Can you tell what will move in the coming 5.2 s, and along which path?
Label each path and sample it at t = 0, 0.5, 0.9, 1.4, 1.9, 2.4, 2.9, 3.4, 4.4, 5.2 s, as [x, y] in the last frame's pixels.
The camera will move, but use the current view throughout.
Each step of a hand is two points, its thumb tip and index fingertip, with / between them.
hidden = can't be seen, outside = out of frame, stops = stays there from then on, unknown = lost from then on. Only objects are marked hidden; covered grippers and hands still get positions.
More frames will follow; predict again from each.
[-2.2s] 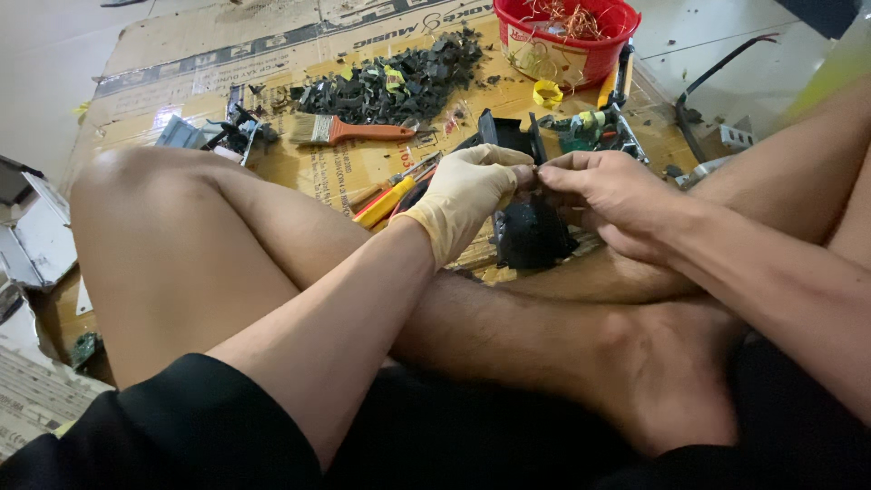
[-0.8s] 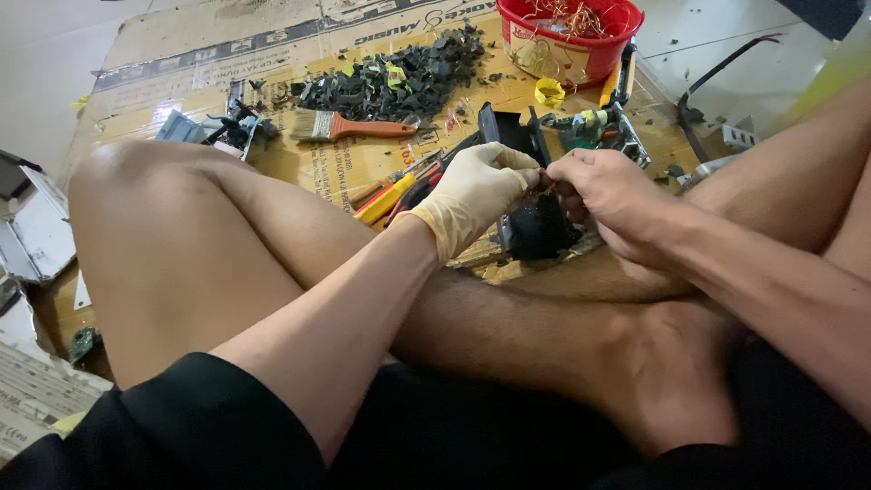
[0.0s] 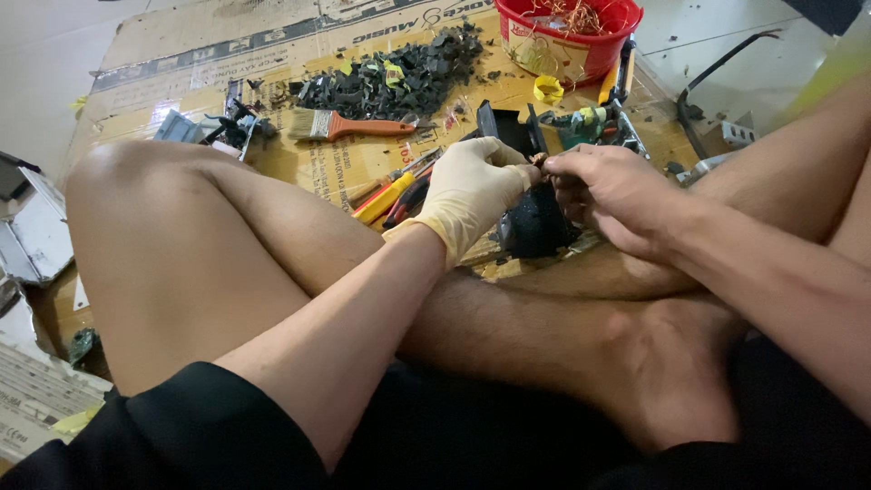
left hand: [537, 174]/[529, 166] [533, 168]/[539, 159] [527, 175]/[533, 166] [529, 174]/[534, 165] [535, 174]/[531, 179] [537, 181]/[531, 187] [521, 166]/[527, 183] [532, 174]/[538, 178] [528, 183]/[536, 178] [531, 176]/[536, 178]
right hand: [543, 162]/[548, 169] [542, 166]/[547, 176] [542, 170]/[543, 173] [538, 167]/[546, 174] [527, 165]/[535, 181] [538, 170]/[535, 178] [542, 164]/[542, 169] [542, 149]/[546, 166] [531, 181]/[534, 177] [543, 175]/[541, 172]

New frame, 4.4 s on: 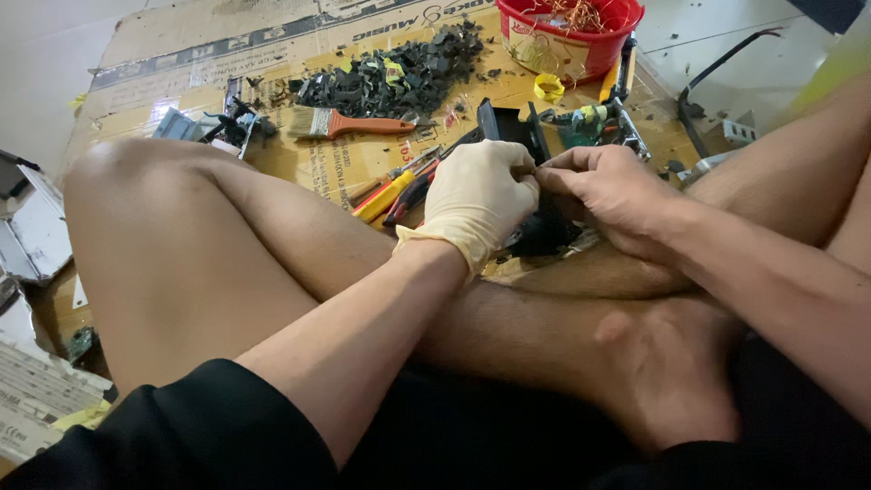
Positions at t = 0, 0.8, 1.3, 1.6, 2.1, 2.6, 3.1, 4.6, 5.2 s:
small copper wire coil: [533, 174] [542, 176] [534, 177] [534, 181] [535, 184] [535, 187] [521, 187] [540, 176] [544, 178]
left hand: [529, 181]/[537, 177] [532, 174]/[537, 176] [527, 182]/[536, 172] [529, 189]/[531, 188] [515, 193]/[521, 195] [528, 182]/[528, 192] [503, 177]/[500, 190] [529, 178]/[532, 182] [533, 180]/[533, 184]

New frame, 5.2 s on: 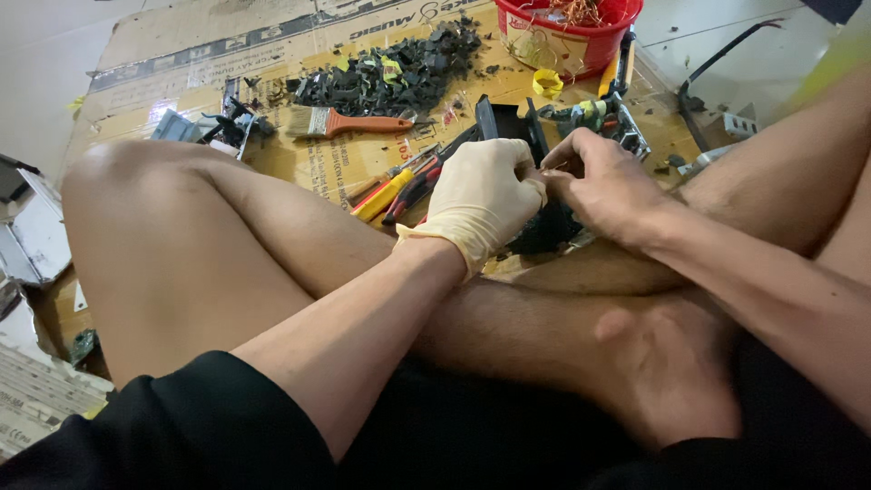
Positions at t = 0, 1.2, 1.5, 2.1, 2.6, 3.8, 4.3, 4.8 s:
small copper wire coil: [543, 174] [540, 169] [531, 172] [543, 183] [535, 171] [531, 148] [529, 146] [538, 158]
left hand: [532, 177]/[532, 181] [531, 180]/[542, 179] [512, 167]/[531, 173] [533, 183]/[531, 187] [526, 159]/[526, 167] [514, 156]/[519, 149] [515, 159]/[525, 151] [529, 150]/[524, 126]
right hand: [541, 174]/[545, 163] [541, 175]/[543, 179] [542, 164]/[535, 168] [544, 165]/[542, 162] [549, 163]/[546, 161] [562, 148]/[564, 151] [563, 123]/[560, 159] [540, 161]/[544, 164]

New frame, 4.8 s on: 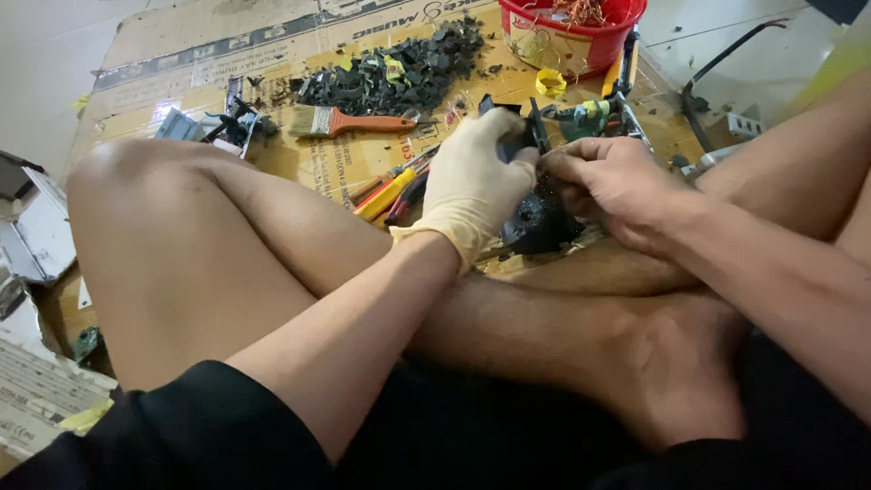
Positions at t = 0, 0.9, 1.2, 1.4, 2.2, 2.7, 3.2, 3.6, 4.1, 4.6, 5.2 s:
small copper wire coil: [540, 159] [540, 173] [546, 176] [546, 176] [538, 175] [541, 177] [541, 173] [538, 181] [534, 180] [544, 168] [539, 171]
left hand: [532, 151]/[527, 127] [528, 165]/[538, 156] [533, 161]/[541, 162] [528, 164]/[542, 168] [518, 179]/[536, 176] [534, 162]/[540, 160] [533, 169]/[533, 164] [522, 171]/[527, 175] [505, 186]/[512, 182] [513, 162]/[519, 166] [534, 160]/[537, 159]
right hand: [543, 162]/[547, 165] [542, 167]/[539, 165] [551, 163]/[544, 164] [554, 162]/[549, 162] [545, 165]/[550, 162] [547, 169]/[548, 164] [546, 170]/[550, 169] [536, 186]/[537, 183] [538, 177]/[539, 171] [547, 164]/[551, 163] [549, 169]/[551, 168]

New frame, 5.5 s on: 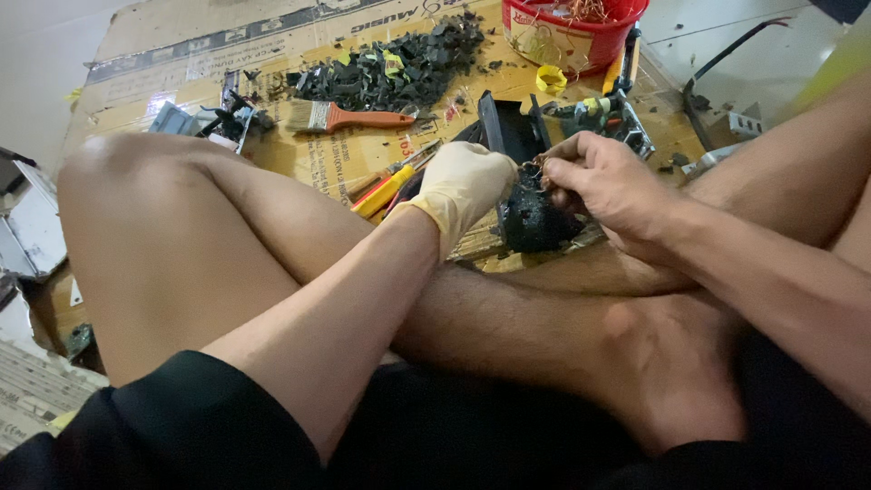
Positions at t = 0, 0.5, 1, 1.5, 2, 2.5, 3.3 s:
small copper wire coil: [532, 171] [549, 170] [541, 174] [557, 166] [564, 171] [527, 215] [535, 172]
left hand: [506, 165]/[507, 169] [530, 169]/[547, 173] [498, 176]/[504, 180] [513, 170]/[518, 182] [540, 179]/[522, 188] [495, 170]/[515, 152] [511, 179]/[527, 162]
right hand: [543, 165]/[544, 159] [555, 170]/[558, 166] [553, 162]/[552, 160] [574, 140]/[579, 141] [571, 139]/[570, 133] [561, 149]/[557, 145] [550, 167]/[547, 170]

